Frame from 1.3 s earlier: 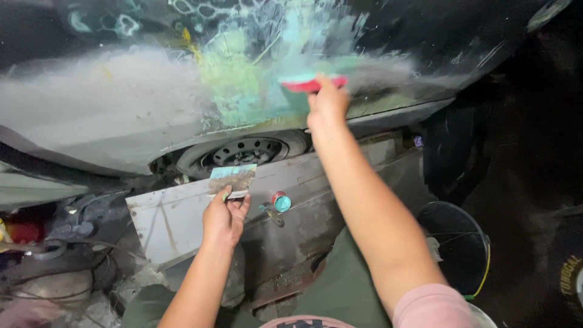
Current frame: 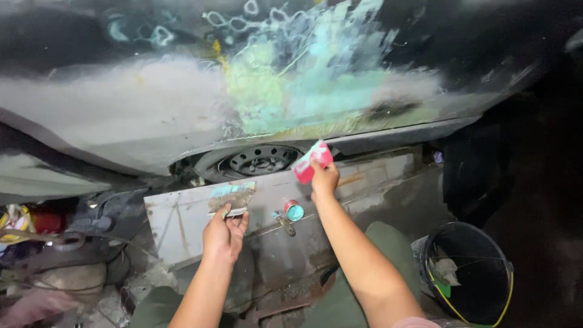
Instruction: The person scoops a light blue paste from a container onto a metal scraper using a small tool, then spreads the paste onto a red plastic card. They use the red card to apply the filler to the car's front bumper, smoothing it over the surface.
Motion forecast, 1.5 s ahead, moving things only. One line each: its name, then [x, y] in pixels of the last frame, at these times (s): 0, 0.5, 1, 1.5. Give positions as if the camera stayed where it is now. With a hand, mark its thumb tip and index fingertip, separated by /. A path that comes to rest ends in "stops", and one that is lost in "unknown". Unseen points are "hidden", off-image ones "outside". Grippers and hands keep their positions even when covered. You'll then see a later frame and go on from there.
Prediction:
red plastic card: [312, 161] [297, 135] [304, 76] [276, 79]
metal scraper with blue paste: [231, 199] [224, 203] [220, 202] [224, 193]
left hand: [230, 205]/[229, 204] [224, 211]/[223, 210] [217, 210]/[217, 210] [223, 198]/[221, 199]
right hand: [311, 161]/[318, 157] [300, 132]/[307, 133] [308, 74]/[317, 62] [260, 80]/[256, 72]

